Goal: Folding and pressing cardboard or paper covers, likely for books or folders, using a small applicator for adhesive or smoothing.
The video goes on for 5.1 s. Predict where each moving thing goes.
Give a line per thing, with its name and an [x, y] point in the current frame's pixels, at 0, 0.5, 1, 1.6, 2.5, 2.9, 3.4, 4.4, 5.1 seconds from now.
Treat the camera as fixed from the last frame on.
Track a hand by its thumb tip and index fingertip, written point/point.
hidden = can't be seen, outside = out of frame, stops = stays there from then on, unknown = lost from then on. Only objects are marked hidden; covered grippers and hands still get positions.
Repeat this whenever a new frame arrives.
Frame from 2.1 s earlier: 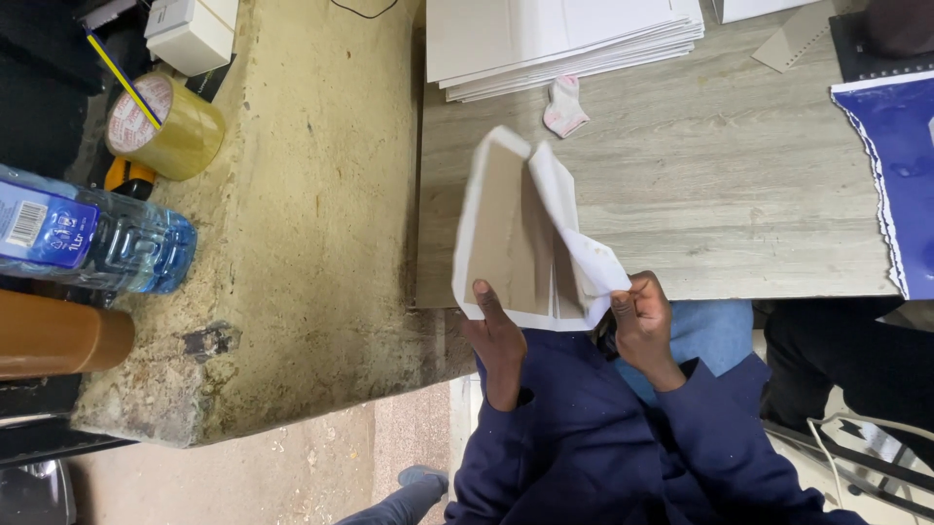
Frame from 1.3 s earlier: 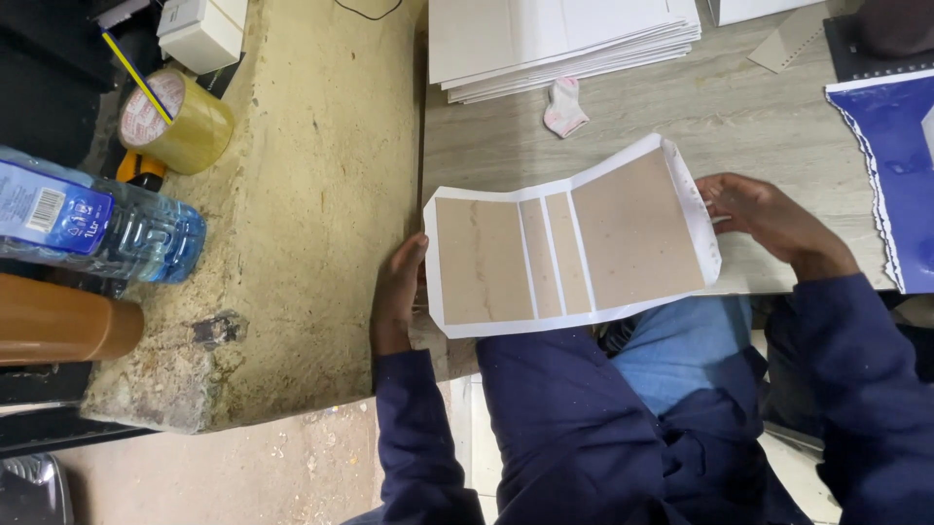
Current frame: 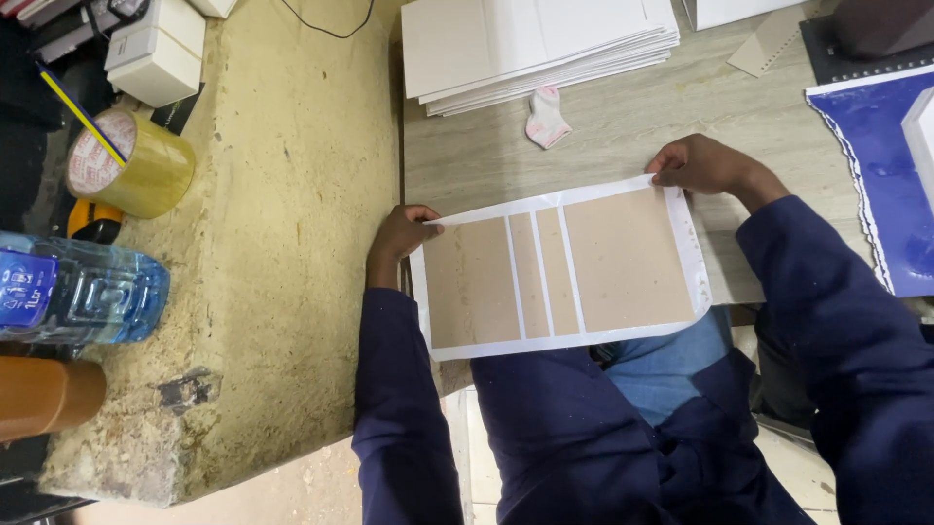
white-edged cardboard book cover: [555, 271] [564, 251] stops
left hand: [441, 232]/[442, 222] [455, 212]/[452, 213] [457, 204]/[451, 203] [532, 195]/[526, 184] [538, 215]/[539, 185] [542, 216]/[547, 203] [505, 214]/[500, 200] [498, 217]/[496, 206] [486, 220]/[475, 195]
right hand: [656, 183]/[654, 176] [659, 170]/[644, 161] [613, 164]/[612, 158] [540, 212]/[548, 174] [547, 205]/[549, 205] [550, 211]/[558, 181] [547, 212]/[557, 197] [560, 204]/[578, 166] [586, 195]/[606, 173]

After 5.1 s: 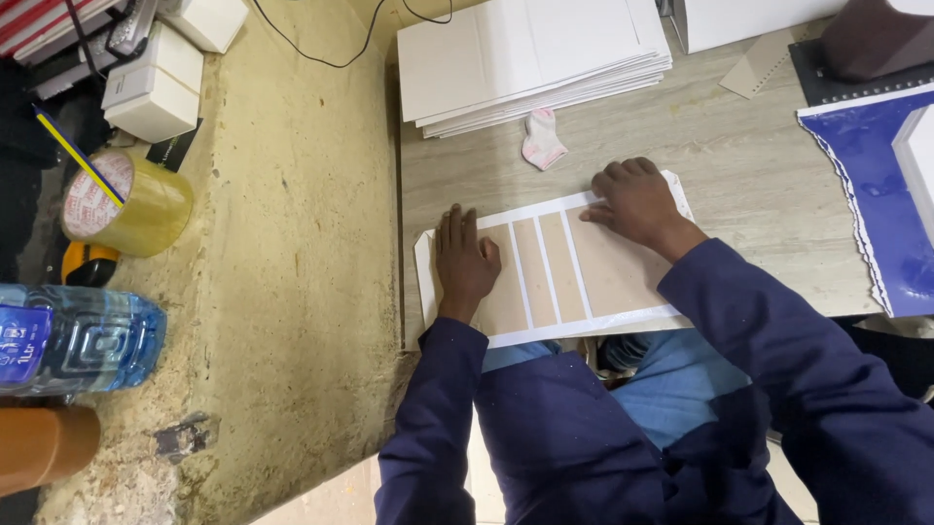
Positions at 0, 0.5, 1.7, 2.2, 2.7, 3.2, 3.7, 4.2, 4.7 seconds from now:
white-edged cardboard book cover: [560, 265] [557, 265] [557, 268] [557, 266] [561, 269] [549, 271] [542, 319] [564, 309] [572, 278]
small white and pink sock: [543, 141] [543, 141] [649, 153] [514, 177] [437, 207] [568, 132] [579, 130] stops
left hand: [484, 240]/[472, 214] [485, 239]/[477, 229] [486, 239]/[481, 224] [486, 238]/[487, 227] [494, 250]/[491, 256] [569, 375]/[564, 383] [460, 347]/[444, 346] [497, 321]/[485, 316] [562, 360]/[523, 328]
right hand: [584, 213]/[603, 190] [581, 209]/[618, 190] [654, 177]/[647, 177] [517, 201]/[509, 204] [443, 225]/[441, 225] [564, 140]/[569, 146] [542, 231]/[544, 223] [503, 302]/[488, 291] [568, 227]/[577, 219]

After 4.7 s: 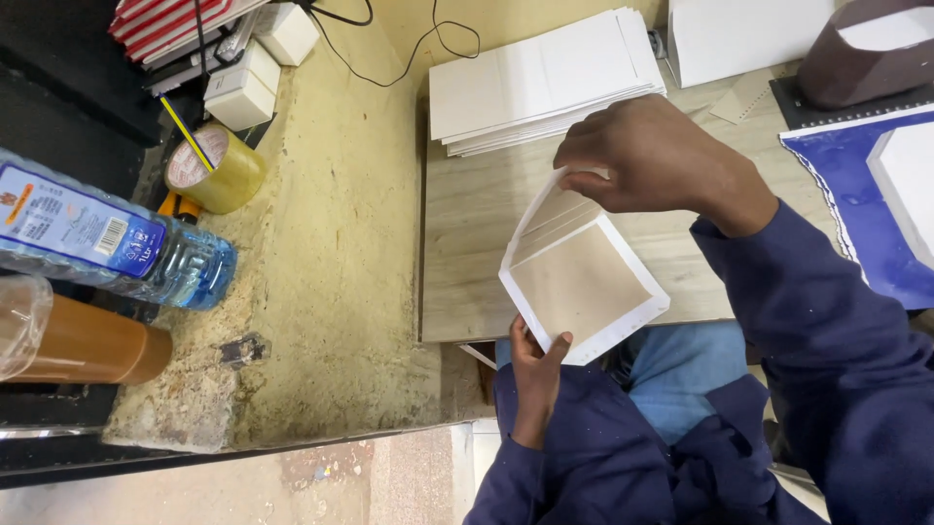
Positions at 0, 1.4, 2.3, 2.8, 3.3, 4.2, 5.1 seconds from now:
left hand: [564, 333]/[530, 309] [467, 236]/[468, 224] [542, 210]/[542, 213] [547, 223]/[555, 200] [550, 226]/[556, 217] [527, 223]/[526, 220] [494, 226]/[494, 221]
right hand: [564, 180]/[571, 176] [566, 212]/[575, 191] [559, 225]/[561, 204] [557, 228]/[560, 219] [557, 220]/[578, 191] [558, 217]/[590, 190] [569, 207]/[614, 177]

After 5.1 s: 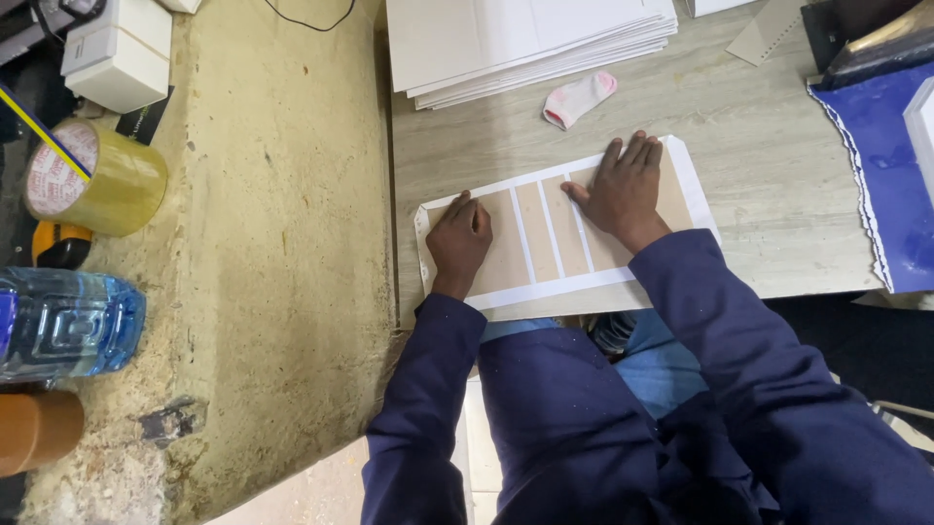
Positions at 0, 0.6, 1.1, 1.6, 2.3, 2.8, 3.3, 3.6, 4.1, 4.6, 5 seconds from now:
white-edged cardboard book cover: [565, 227] [565, 228] [565, 234] [566, 235] [566, 235] [563, 239] [557, 241] [565, 256] [547, 324] [546, 324] [543, 315]
small white and pink sock: [578, 99] [578, 99] [535, 161] [663, 143] [503, 168] [446, 183] [538, 106] [548, 111] stops
left hand: [477, 208]/[477, 202] [479, 208]/[463, 192] [468, 209]/[467, 201] [464, 214]/[464, 205] [466, 217]/[471, 208] [479, 229]/[478, 228] [546, 344]/[541, 358] [466, 332]/[443, 326] [442, 330]/[406, 335] [407, 239]/[400, 218] [429, 228]/[436, 210]
right hand: [564, 184]/[617, 143] [567, 175]/[595, 163] [496, 195]/[495, 189] [651, 157]/[646, 159] [477, 208]/[473, 206] [424, 224]/[424, 222] [526, 168]/[529, 124] [578, 215]/[579, 177] [588, 293]/[613, 275] [577, 255]/[596, 251] [578, 165]/[563, 161]

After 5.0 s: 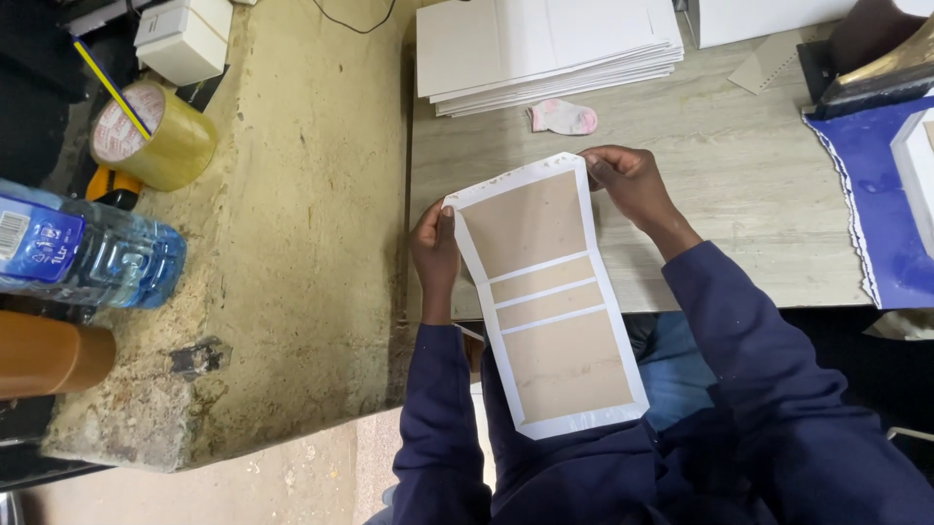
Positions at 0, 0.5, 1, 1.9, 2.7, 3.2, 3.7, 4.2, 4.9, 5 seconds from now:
left hand: [446, 209]/[453, 194] [447, 211]/[453, 201] [450, 211]/[454, 202] [454, 215]/[461, 208] [461, 212]/[471, 212] [488, 193]/[487, 189] [500, 220]/[502, 209] [509, 224]/[510, 199] [527, 216]/[533, 188] [527, 216]/[534, 195]
right hand: [589, 160]/[575, 156] [579, 165]/[580, 157] [593, 168]/[581, 165] [594, 162]/[593, 175] [596, 172]/[587, 180] [572, 180]/[570, 165] [511, 215]/[520, 193] [519, 218]/[525, 200] [537, 209]/[563, 192] [542, 208]/[562, 192]

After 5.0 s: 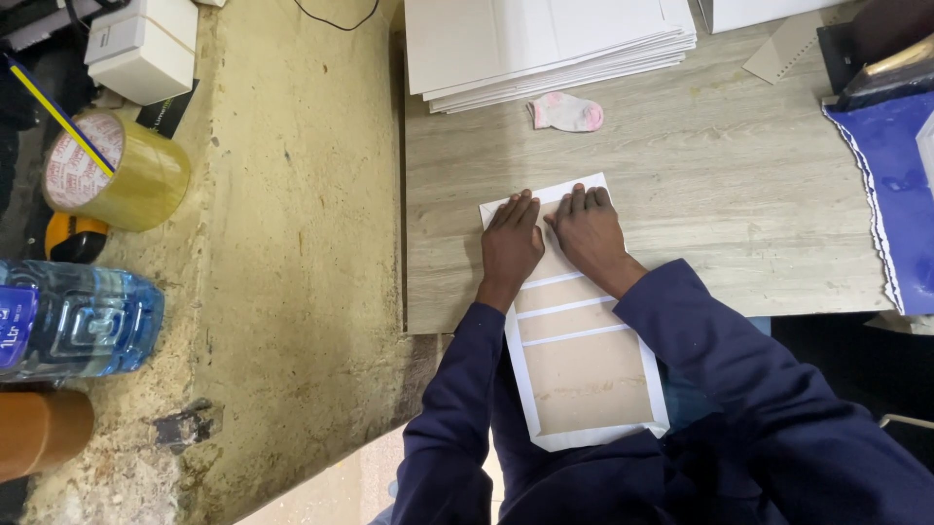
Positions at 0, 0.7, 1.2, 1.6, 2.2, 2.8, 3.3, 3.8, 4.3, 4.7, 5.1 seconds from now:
white-edged cardboard book cover: [571, 309] [575, 307] [574, 306] [570, 316] [577, 310] [602, 291] [579, 310] [569, 301] stops
small white and pink sock: [566, 112] [531, 135] [582, 173] [646, 140] stops
left hand: [531, 223]/[538, 202] [526, 226]/[524, 199] [518, 229]/[523, 214] [465, 243]/[477, 227] [463, 247]/[477, 235] [457, 242]/[469, 238] [468, 215]/[477, 202] [477, 202]/[477, 189] [477, 201]/[477, 189] [475, 207]/[474, 199] [472, 212]/[475, 204]
right hand: [546, 215]/[567, 197] [536, 157]/[527, 142] [597, 183]/[597, 185] [533, 344]/[515, 349] [536, 402]/[532, 403] [740, 148]/[745, 123] [615, 194]/[606, 185] [609, 169]/[606, 164] [611, 167]/[611, 178] [605, 173]/[602, 185] [607, 171]/[601, 181]

